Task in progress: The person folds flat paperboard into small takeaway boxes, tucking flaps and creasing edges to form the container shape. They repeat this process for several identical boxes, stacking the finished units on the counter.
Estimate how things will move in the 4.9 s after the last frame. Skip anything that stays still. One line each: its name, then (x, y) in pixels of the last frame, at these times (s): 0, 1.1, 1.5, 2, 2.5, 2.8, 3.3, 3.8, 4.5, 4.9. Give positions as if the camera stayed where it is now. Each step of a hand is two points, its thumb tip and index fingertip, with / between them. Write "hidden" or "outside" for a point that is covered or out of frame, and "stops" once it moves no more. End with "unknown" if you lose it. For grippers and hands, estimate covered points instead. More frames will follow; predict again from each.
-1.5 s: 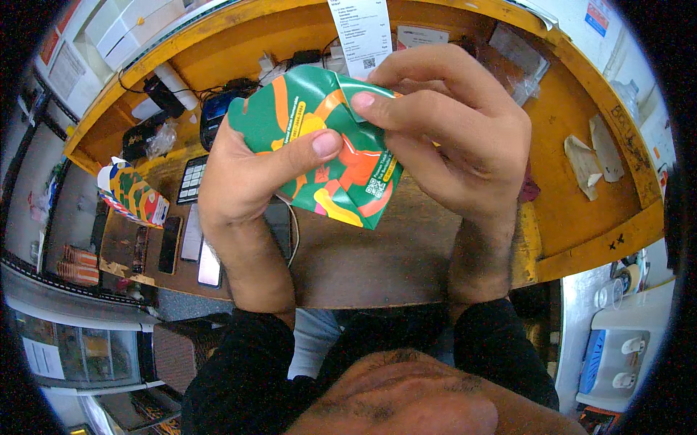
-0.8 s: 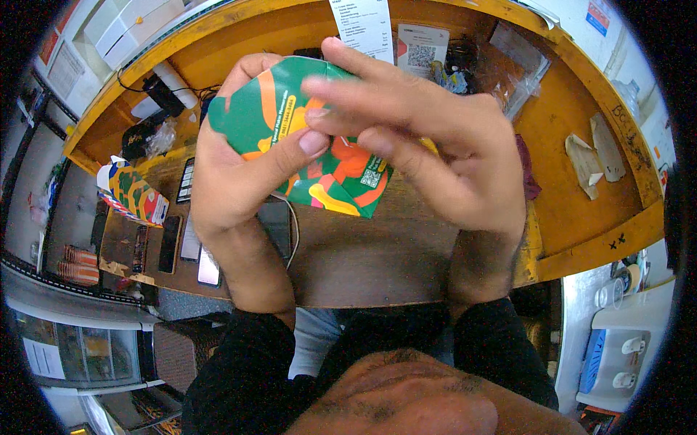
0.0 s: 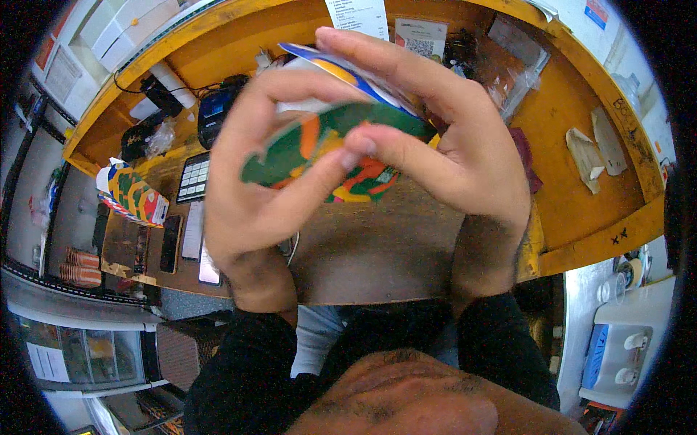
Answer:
colorful paperboard takeaway box: (338, 125) (298, 77) (278, 72) (321, 54) (257, 62) (300, 64) (321, 70) (337, 84) (326, 92) (319, 97)
left hand: (361, 163)/(342, 101) (310, 139)/(224, 48) (319, 92)/(194, 36) (395, 80)/outside (205, 95)/(208, 47) (190, 93)/(212, 52) (282, 84)/(272, 72) (302, 105)/(299, 99) (316, 111)/(298, 91) (256, 52)/(247, 47)
right hand: (362, 147)/(340, 40) (375, 169)/outside (310, 171)/(302, 58) (355, 96)/(358, 55) (372, 101)/(373, 54) (346, 99)/(346, 74) (332, 93)/(335, 75) (347, 110)/(355, 93) (348, 89)/(362, 22) (355, 95)/(352, 74)

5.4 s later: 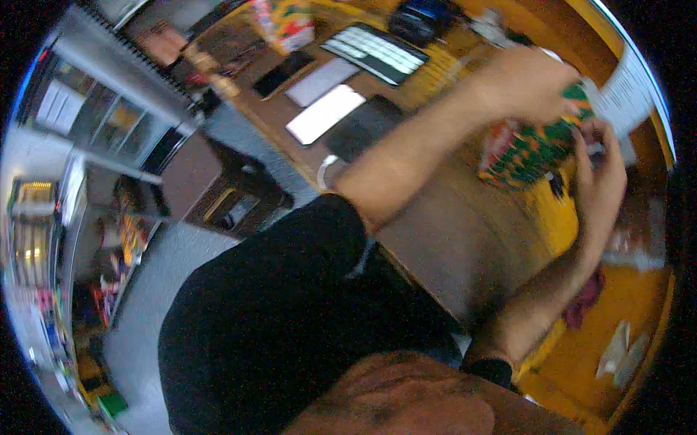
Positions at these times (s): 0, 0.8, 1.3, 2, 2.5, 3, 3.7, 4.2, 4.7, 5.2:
colorful paperboard takeaway box: (566, 100) (562, 103) (570, 125) (554, 119) (532, 100) (566, 91) (388, 49) (342, 112) (327, 132) outside
stack of green and red takeaway boxes: (528, 150) (522, 145) (518, 153) (537, 152) (523, 146) (548, 132) (373, 129) (316, 201) (306, 206) outside
left hand: (571, 114)/(561, 90) (559, 117)/(570, 101) (554, 148)/(562, 133) (580, 115)/(553, 73) (499, 143)/(517, 107) (522, 134)/(540, 76) (328, 156)/(334, 36) (307, 225)/(268, 86) (292, 250)/(300, 132) outside
right hand: (581, 134)/(588, 121) (569, 147)/(567, 139) (572, 143)/(587, 113) (610, 154)/(624, 134) unknown

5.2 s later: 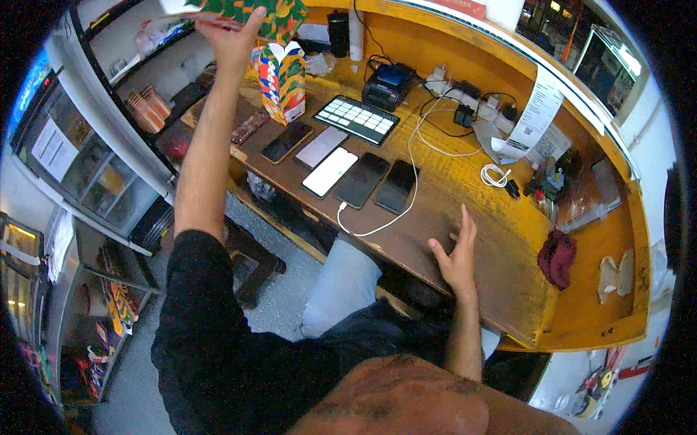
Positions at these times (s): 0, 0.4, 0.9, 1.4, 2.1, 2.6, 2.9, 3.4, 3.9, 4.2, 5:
colorful paperboard takeaway box: (207, 7) outside outside (274, 2) (289, 9) (279, 12) (287, 20) hidden hidden hidden hidden
stack of green and red takeaway boxes: (256, 13) (268, 3) (281, 9) (280, 21) (294, 30) (284, 34) (292, 40) hidden hidden hidden hidden
left hand: (270, 16)/(217, 7) (274, 18)/(230, 6) (281, 19)/(241, 3) (277, 38)/(240, 21) (289, 41)/(252, 33) (287, 47)/(256, 38) (288, 50)/(238, 41) (342, 280)/(340, 268) (387, 346)/(393, 340) (392, 352)/(400, 346) (374, 341)/(376, 330)
right hand: (432, 242)/(466, 206) (432, 241)/(444, 221) (434, 242)/(439, 232) (434, 242)/(438, 233) (434, 242)/(437, 234) (434, 242)/(437, 233) (436, 240)/(438, 232) (442, 237)/(444, 230) (455, 230)/(461, 223) stops

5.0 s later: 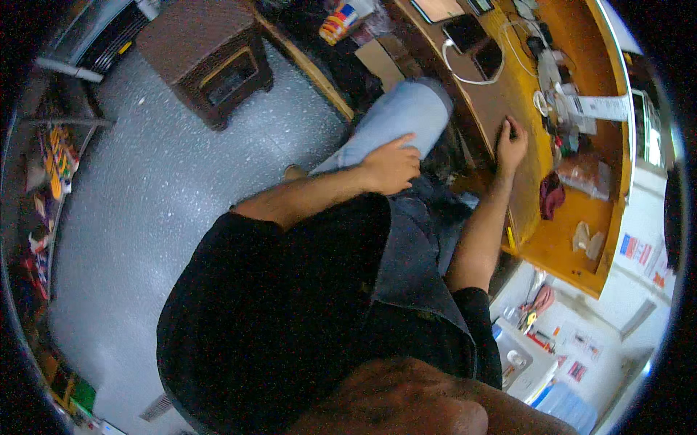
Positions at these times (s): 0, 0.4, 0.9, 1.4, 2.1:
left hand: (409, 189)/(412, 177) (414, 203)/(421, 197) (413, 202)/(421, 197) (407, 195)/(414, 188) (420, 185)/(422, 179)
right hand: (507, 123)/(510, 119) (504, 124)/(509, 114) (531, 166)/(545, 170) (533, 169)/(538, 188) (540, 173)/(552, 182)

